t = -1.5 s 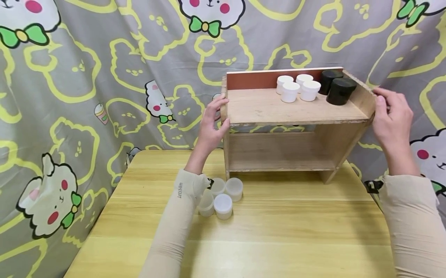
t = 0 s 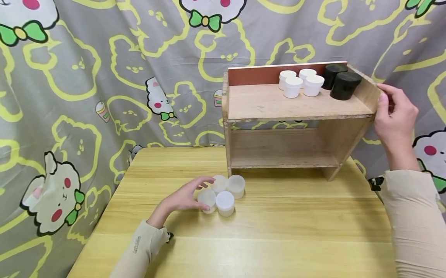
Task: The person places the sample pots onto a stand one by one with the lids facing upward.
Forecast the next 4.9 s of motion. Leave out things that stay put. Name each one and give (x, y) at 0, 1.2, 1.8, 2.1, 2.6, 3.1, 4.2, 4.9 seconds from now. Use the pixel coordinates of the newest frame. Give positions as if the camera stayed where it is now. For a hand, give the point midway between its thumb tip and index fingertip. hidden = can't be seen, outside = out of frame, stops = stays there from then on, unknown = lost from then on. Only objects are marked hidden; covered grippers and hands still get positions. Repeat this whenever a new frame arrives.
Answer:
translucent plastic sample pot: (207, 201) (207, 203) (207, 203) (206, 197) (207, 177) (221, 148) (270, 89) (272, 86)
left hand: (212, 195) (210, 205) (210, 202) (209, 196) (211, 176) (224, 145) (278, 80) (278, 75)

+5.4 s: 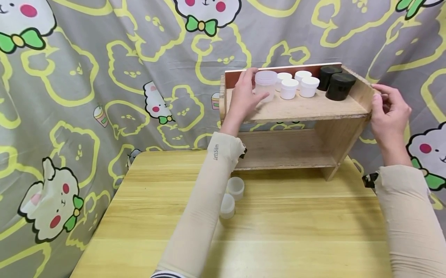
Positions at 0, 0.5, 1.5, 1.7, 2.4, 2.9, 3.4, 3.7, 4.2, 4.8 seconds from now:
left hand: (265, 80) (261, 79) (269, 80) (273, 96) (240, 175) (233, 205) stops

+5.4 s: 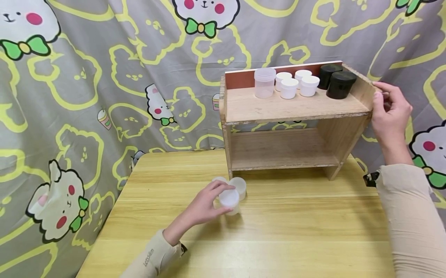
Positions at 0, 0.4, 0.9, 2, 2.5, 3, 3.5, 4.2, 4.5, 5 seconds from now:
translucent plastic sample pot: (229, 201) (230, 195) (234, 184) (247, 144) (254, 125) (262, 106) (267, 95) stops
left hand: (234, 201) (234, 195) (238, 182) (252, 140) (260, 119) (267, 97) (272, 88) (271, 84) stops

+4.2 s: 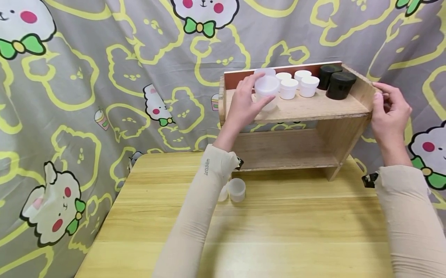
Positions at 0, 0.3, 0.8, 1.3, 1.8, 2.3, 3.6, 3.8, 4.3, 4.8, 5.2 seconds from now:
left hand: (271, 84) (273, 84) (272, 82) (269, 83) (269, 83) (269, 83) (267, 103) (265, 113) (247, 141) (227, 162) (224, 177)

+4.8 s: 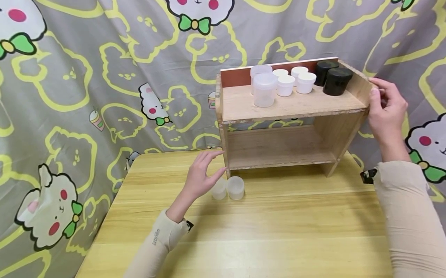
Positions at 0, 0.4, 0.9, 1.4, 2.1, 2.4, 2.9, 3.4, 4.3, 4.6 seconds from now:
translucent plastic sample pot: (219, 189) (219, 189) (218, 188) (218, 188) (218, 183) (218, 180) (217, 175) (222, 171) (226, 153) (228, 143)
left hand: (225, 161) (222, 175) (221, 185) (222, 186) (222, 182) (223, 179) (221, 173) (226, 169) (228, 150) (230, 139)

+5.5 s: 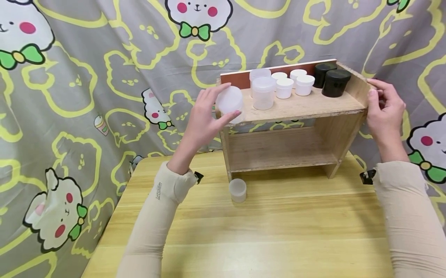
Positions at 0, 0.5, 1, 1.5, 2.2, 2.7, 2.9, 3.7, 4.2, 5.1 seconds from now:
translucent plastic sample pot: (231, 105) (233, 90) (234, 79) (234, 80) (237, 88) stops
left hand: (236, 98) (237, 83) (236, 73) (236, 72) (238, 80) (236, 79) (235, 79) (233, 79) (229, 74) (208, 137)

